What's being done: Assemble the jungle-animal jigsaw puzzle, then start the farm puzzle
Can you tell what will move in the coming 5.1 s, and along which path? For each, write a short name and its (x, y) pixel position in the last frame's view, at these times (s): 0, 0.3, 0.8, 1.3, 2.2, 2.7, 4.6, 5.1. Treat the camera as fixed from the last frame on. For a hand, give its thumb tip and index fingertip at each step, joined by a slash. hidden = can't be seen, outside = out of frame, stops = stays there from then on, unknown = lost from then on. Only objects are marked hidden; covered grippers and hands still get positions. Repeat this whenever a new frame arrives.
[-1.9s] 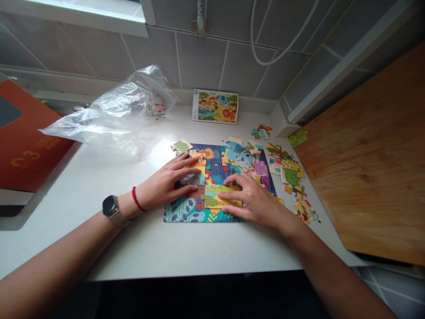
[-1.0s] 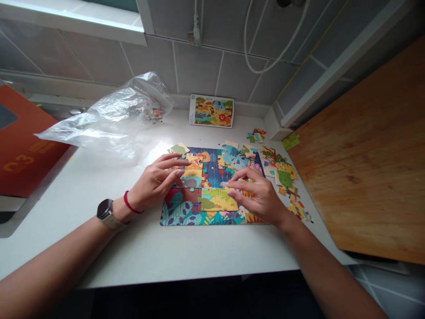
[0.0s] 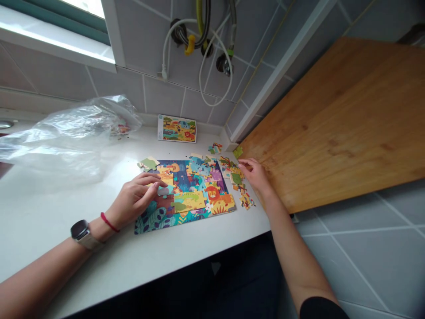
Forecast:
green treetop puzzle piece: (236, 178) (236, 177) (231, 169) (221, 155) (226, 158) (216, 168) hidden hidden
teal corner puzzle piece with red leaves: (238, 152) (238, 152) (238, 152) (238, 152) (238, 152) (238, 152) (239, 148) (229, 151)
blue elephant puzzle section: (200, 165) (200, 165) (200, 165) (200, 165) (195, 165) (192, 171) stops
left hand: (159, 187)/(161, 201) (160, 185)/(159, 202) (160, 185)/(159, 203) (161, 184)/(161, 201) (202, 180)/(207, 172) (209, 161)/(209, 155) (239, 152)/(237, 151) (226, 151)/(226, 145)
right hand: (237, 166)/(235, 163) (235, 185)/(231, 172) (228, 166)/(233, 170) (221, 149)/(222, 153) (230, 153)/(228, 151) (218, 164)/(216, 161) (206, 167)/(207, 160) (206, 170)/(205, 161)

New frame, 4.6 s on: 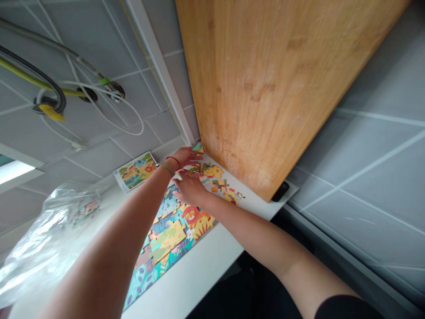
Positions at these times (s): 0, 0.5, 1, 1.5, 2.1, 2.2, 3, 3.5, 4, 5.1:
teal corner puzzle piece with red leaves: (198, 148) (177, 164) (107, 304) (114, 289) (114, 286) (113, 287) (123, 277) (122, 280) (126, 288) (124, 293)
yellow and green puzzle section: (167, 241) (167, 241) (167, 241) hidden hidden hidden hidden hidden hidden (178, 238)
left hand: (202, 151)/(201, 150) (175, 166)/(176, 158) (102, 307)/(107, 285) (106, 286)/(109, 288) (109, 293)/(110, 285) (113, 296)/(113, 283) (118, 292)/(126, 277) (124, 295)/(118, 266) (127, 308)/(123, 282) (123, 306)/(123, 276)
right hand: (174, 190)/(173, 182) (176, 192)/(173, 184) (161, 207)/(154, 198) (134, 259)/(126, 258) (133, 261)/(126, 257) (133, 262)/(126, 257) (151, 240)/(123, 250) (145, 246)/(128, 254) (147, 254)/(131, 265) (169, 253)/(159, 238)

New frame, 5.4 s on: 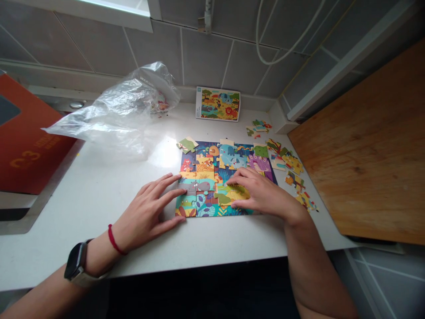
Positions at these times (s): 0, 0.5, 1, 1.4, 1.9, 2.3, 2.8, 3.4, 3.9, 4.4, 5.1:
left hand: (182, 215)/(187, 193) (182, 215)/(186, 190) (184, 215)/(185, 186) (185, 214)/(184, 184) (183, 222)/(183, 188) (182, 217)/(182, 187) (183, 219)/(182, 191) (183, 215)/(181, 191) (185, 141)/(185, 140) (189, 149)/(190, 144) (185, 144)/(185, 131)
right hand: (232, 203)/(226, 187) (227, 191)/(222, 177) (219, 187)/(212, 184) (221, 182)/(215, 181) (235, 165)/(229, 166) (238, 163)/(232, 164) (236, 162)/(231, 164) (237, 163)/(231, 165) (237, 164)/(229, 163) (245, 163)/(236, 162) (246, 162)/(238, 161)

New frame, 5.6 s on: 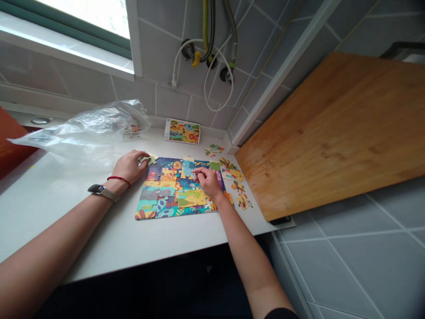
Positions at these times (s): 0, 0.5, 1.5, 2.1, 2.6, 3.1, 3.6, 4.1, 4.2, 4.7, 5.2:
puzzle piece with olive-green bush: (225, 163) (225, 163) (225, 163) (225, 163) (225, 163) (225, 163) (226, 164) (223, 164) (207, 173) (164, 207) (165, 207)
yellow patterned puzzle piece: (236, 175) (236, 175) (236, 174) (237, 176) (238, 181) (238, 185) stops
left hand: (146, 159)/(148, 157) (150, 158)/(149, 158) (151, 160)/(151, 158) (151, 160)/(151, 159) (152, 159)/(151, 159) (152, 160)/(151, 160) (152, 160)/(152, 159) (144, 174)/(150, 173) (145, 176)/(150, 175) (148, 189)/(153, 189) (154, 214)/(160, 192)
right hand: (197, 174)/(190, 173) (231, 169)/(231, 165) (236, 184)/(237, 178) (236, 180)/(234, 169) (244, 184)/(236, 175) (239, 186)/(236, 180) (229, 173)/(233, 164) (226, 164)/(225, 158) (210, 170)/(207, 166) (164, 189)/(163, 191) (166, 215)/(162, 200)

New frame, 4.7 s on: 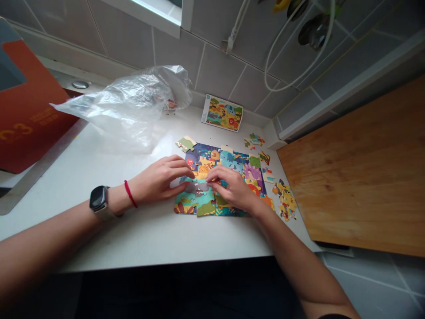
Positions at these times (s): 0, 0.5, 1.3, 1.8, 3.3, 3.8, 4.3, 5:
left hand: (190, 184)/(194, 183) (195, 213)/(200, 187) (193, 215)/(201, 186) (194, 214)/(200, 186) (174, 204)/(190, 161) (181, 189)/(190, 155) (181, 190)/(191, 158) (180, 193)/(192, 159)
right hand: (206, 186)/(204, 187) (206, 215)/(201, 196) (203, 214)/(202, 197) (204, 213)/(202, 194) (210, 210)/(204, 192) stops

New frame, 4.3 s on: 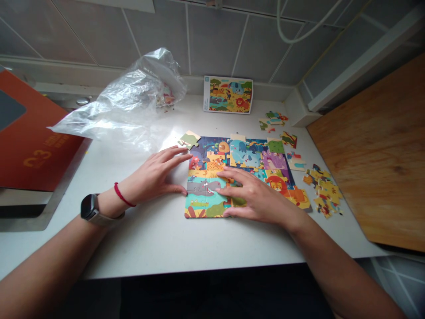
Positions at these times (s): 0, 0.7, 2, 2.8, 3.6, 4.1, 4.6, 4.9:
cream and green corner puzzle piece: (189, 140) (189, 140) (189, 140) (189, 140) (202, 142) stops
left hand: (189, 193)/(195, 156) (188, 196)/(196, 157) (187, 193)/(195, 163) (184, 147)/(194, 129) (200, 148)/(201, 147) (201, 149)/(201, 146) stops
right hand: (224, 213)/(216, 195) (225, 213)/(216, 194) (225, 199)/(217, 188) (227, 191)/(221, 182) (232, 182)/(226, 177) (241, 167)/(235, 157) (242, 168)/(236, 165) (240, 169)/(236, 166)

